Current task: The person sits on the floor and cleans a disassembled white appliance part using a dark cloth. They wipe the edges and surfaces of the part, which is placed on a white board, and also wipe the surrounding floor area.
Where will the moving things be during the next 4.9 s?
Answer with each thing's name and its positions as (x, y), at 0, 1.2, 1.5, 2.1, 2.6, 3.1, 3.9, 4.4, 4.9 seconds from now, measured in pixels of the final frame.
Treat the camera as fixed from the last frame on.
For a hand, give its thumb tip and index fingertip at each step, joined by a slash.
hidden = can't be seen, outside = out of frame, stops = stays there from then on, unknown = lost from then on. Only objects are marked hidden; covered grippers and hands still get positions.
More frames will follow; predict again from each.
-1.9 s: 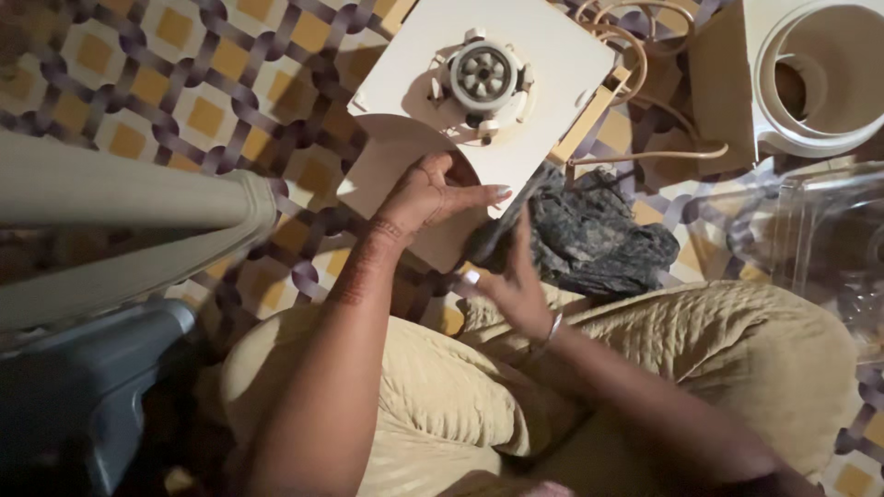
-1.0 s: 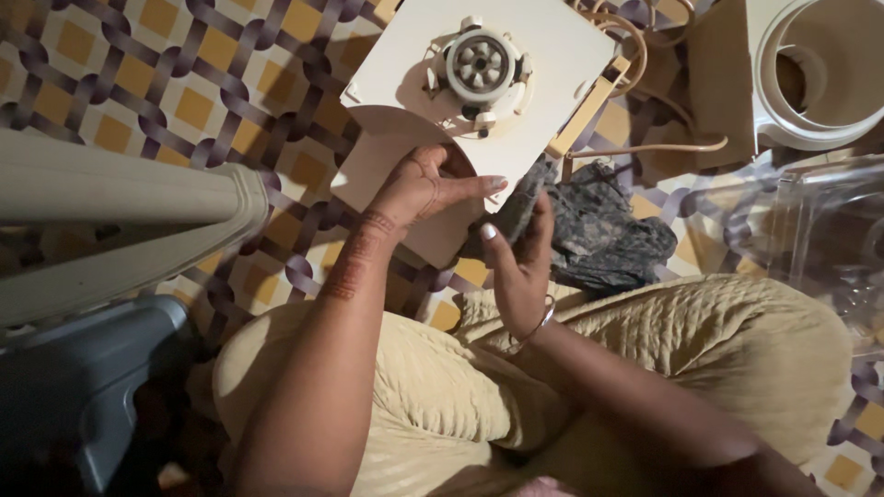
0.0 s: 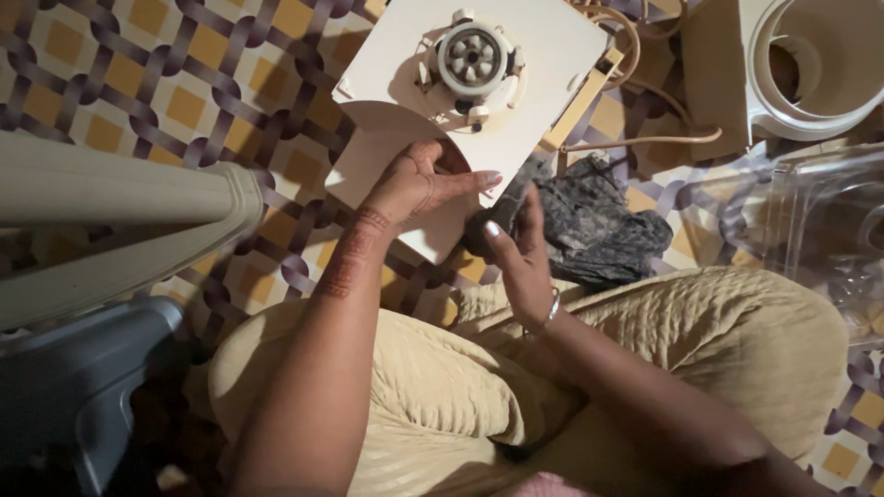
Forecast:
dark grey patterned cloth: (586, 221) (593, 224) (592, 228) (585, 228) (585, 233) (602, 229) (596, 227) stops
left hand: (491, 182)/(474, 175) (484, 188)/(466, 171) (495, 190)/(481, 170) (495, 193)/(472, 149) (495, 192)/(476, 166) (497, 190)/(469, 157) (498, 193)/(476, 176) (494, 191)/(476, 172) (499, 187)/(461, 161)
right hand: (493, 231)/(528, 180) (484, 229)/(522, 181) (473, 239)/(519, 181) (457, 285)/(499, 213) (458, 251)/(510, 169) (476, 228)/(524, 149) (474, 237)/(496, 180) (493, 230)/(490, 191) (510, 202)/(507, 158)

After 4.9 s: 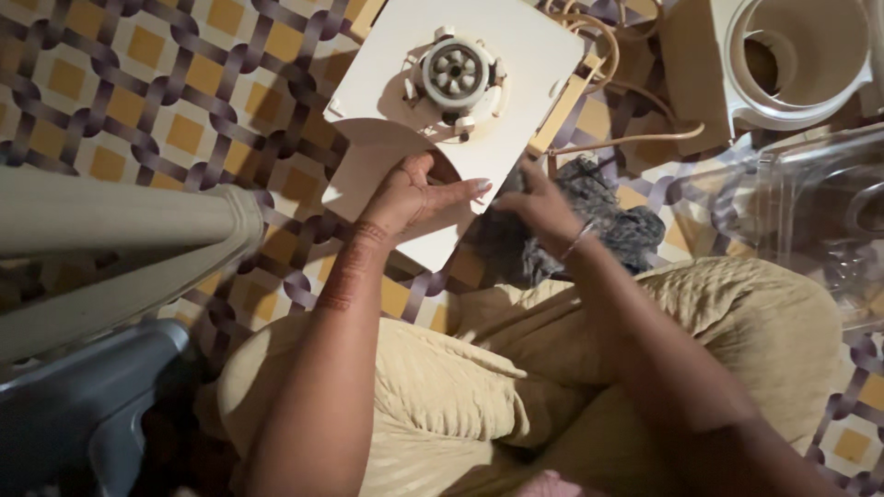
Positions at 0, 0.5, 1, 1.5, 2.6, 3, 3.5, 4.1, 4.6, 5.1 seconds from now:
dark grey patterned cloth: (583, 218) (581, 222) (577, 225) (577, 229) (563, 233) (562, 229) (551, 246) (555, 243) (549, 234) (551, 233)
left hand: (483, 187)/(447, 166) (481, 191)/(449, 169) (479, 187)/(463, 154) (479, 191)/(450, 169) (477, 190)/(452, 172) (476, 181)/(457, 130) (491, 181)/(449, 156) (478, 189)/(459, 162) stops
right hand: (498, 202)/(493, 160) (498, 196)/(493, 162) (488, 234)/(492, 190) (492, 237)/(491, 221) (469, 268)/(460, 235) (459, 254)/(477, 178) (427, 328)/(440, 274) (440, 278)/(469, 214) (444, 283)/(495, 197) (452, 281)/(503, 180)

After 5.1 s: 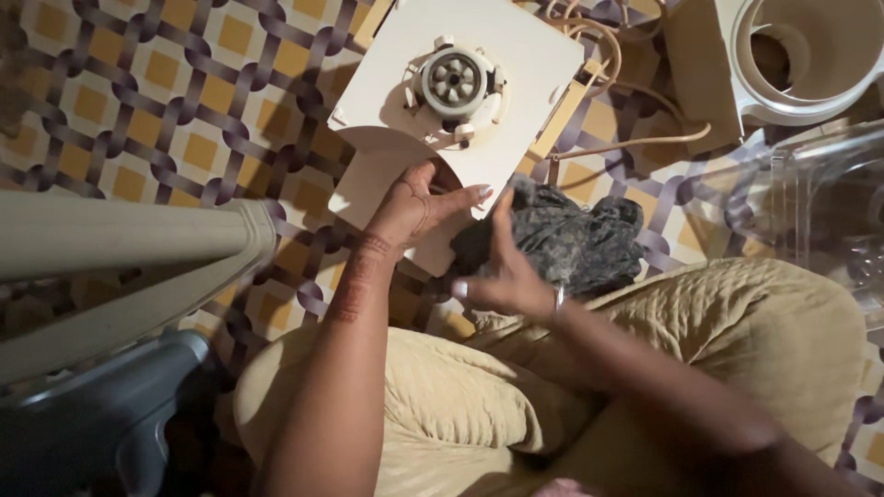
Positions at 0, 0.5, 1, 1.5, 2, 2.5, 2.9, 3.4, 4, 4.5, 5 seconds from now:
white juicer motor base: (442, 115) (451, 112) (448, 103) (407, 129) (390, 140) (389, 135) (407, 134) (412, 149) hidden hidden hidden
dark grey patterned cloth: (559, 242) (580, 243) (581, 236) (569, 242) (514, 244) (522, 241) (571, 231) (563, 230) (588, 248) (651, 88) (662, 106)
left hand: (481, 196)/(470, 171) (492, 192)/(459, 162) (483, 192)/(468, 168) (482, 188)/(470, 169) (473, 189)/(459, 173) (474, 189)/(461, 165) (481, 188)/(466, 175) (477, 184)/(453, 183) outside outside outside
right hand: (457, 290)/(511, 186) (498, 216)/(525, 144) (489, 228)/(527, 156) (519, 246)/(531, 151) (516, 183)/(527, 112) (549, 148)/(525, 126) (547, 168)/(496, 142) (501, 192)/(515, 156) (544, 262)/(544, 244) outside (771, 26)/(778, 9)

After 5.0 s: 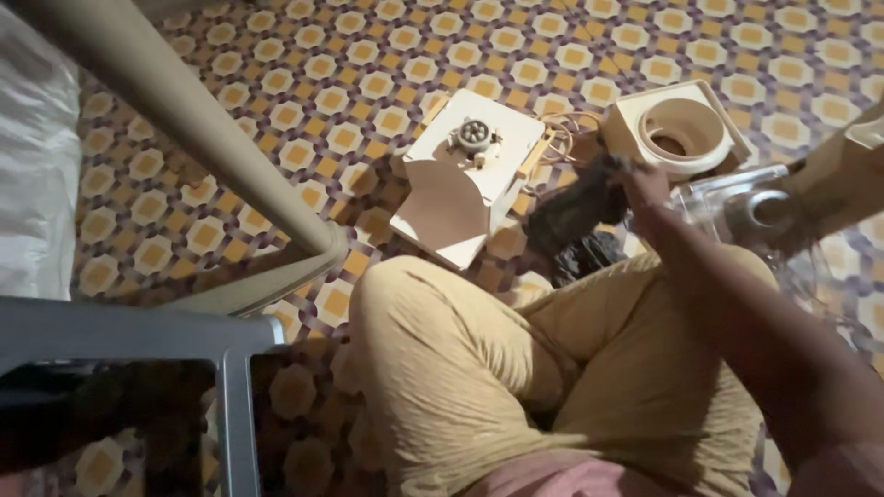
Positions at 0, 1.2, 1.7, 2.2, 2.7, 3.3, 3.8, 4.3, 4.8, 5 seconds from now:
dark grey patterned cloth: (577, 221) (564, 261) (549, 260) (532, 251) (529, 247) (544, 257) (530, 266) (533, 226) (497, 227) (503, 231)
left hand: (553, 397)/(510, 305) (499, 209)/(458, 212) (497, 231)/(463, 206) (494, 230)/(461, 187) (530, 225)/(516, 163) (517, 187)/(516, 172) (470, 218)/(468, 200) (475, 204)/(477, 193) (473, 214)/(482, 183) (477, 208)/(485, 185)
right hand: (616, 178)/(617, 174) (541, 187)/(537, 192) (552, 193)/(552, 186) (524, 202)/(538, 195) (528, 224)/(525, 187) (519, 275)/(526, 270) (567, 255)/(551, 248) (587, 170)/(579, 169) (491, 207)/(500, 186) (506, 209)/(512, 198)

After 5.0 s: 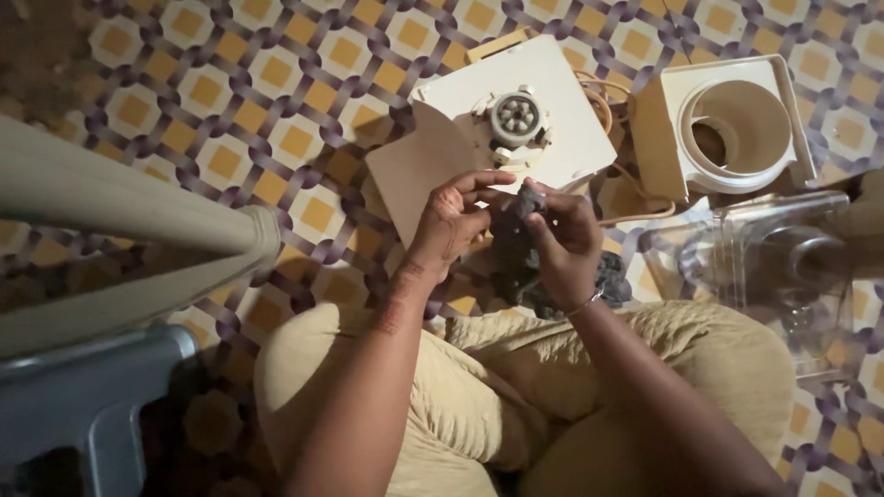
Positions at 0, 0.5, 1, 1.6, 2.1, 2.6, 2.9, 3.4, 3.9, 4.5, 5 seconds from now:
left hand: (495, 214)/(510, 181) (504, 199)/(507, 188) (513, 203)/(511, 193) (514, 206)/(511, 190) (517, 209)/(513, 182) (515, 209)/(510, 178) (517, 211)/(514, 188) (515, 210)/(514, 189) (514, 209)/(514, 191) (515, 213)/(511, 184) (491, 190)/(497, 176)
right hand: (533, 219)/(545, 206) (538, 210)/(549, 195) (546, 214)/(556, 206) (552, 213)/(554, 212) (581, 217)/(577, 212) (556, 219)/(562, 216) (553, 220)/(563, 223) (542, 222)/(557, 224) (565, 215)/(566, 209) (542, 238)/(527, 234) (546, 236)/(527, 233)

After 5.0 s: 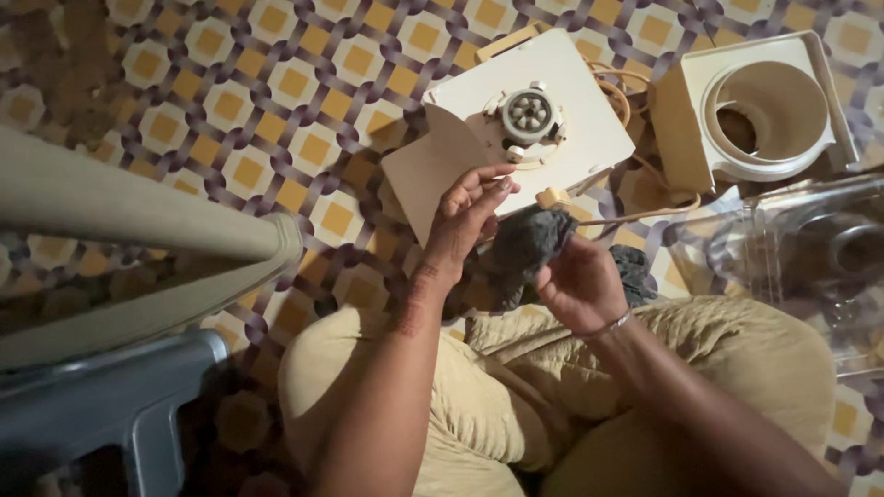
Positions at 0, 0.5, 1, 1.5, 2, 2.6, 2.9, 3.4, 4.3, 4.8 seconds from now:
dark grey patterned cloth: (528, 248) (569, 260) (529, 262) (528, 253) (521, 252) (535, 257) (522, 244) (540, 241) (538, 252) (521, 252)
left hand: (507, 186)/(514, 171) (501, 182)/(513, 176) (506, 180)/(521, 182) (500, 169)/(520, 169) (494, 171)/(514, 171) (497, 172)/(517, 172) (495, 174)/(515, 174) (496, 173)/(513, 178) (481, 167)/(499, 155) (490, 169)/(511, 160)
right hand: (564, 230)/(545, 228) (610, 239)/(638, 224) (536, 207)/(556, 212) (533, 209)/(561, 211) (532, 211)/(554, 203) (531, 213)/(555, 192) (519, 218)/(533, 199) (549, 200)/(560, 188) (544, 220)/(562, 212) (520, 231)/(535, 213)

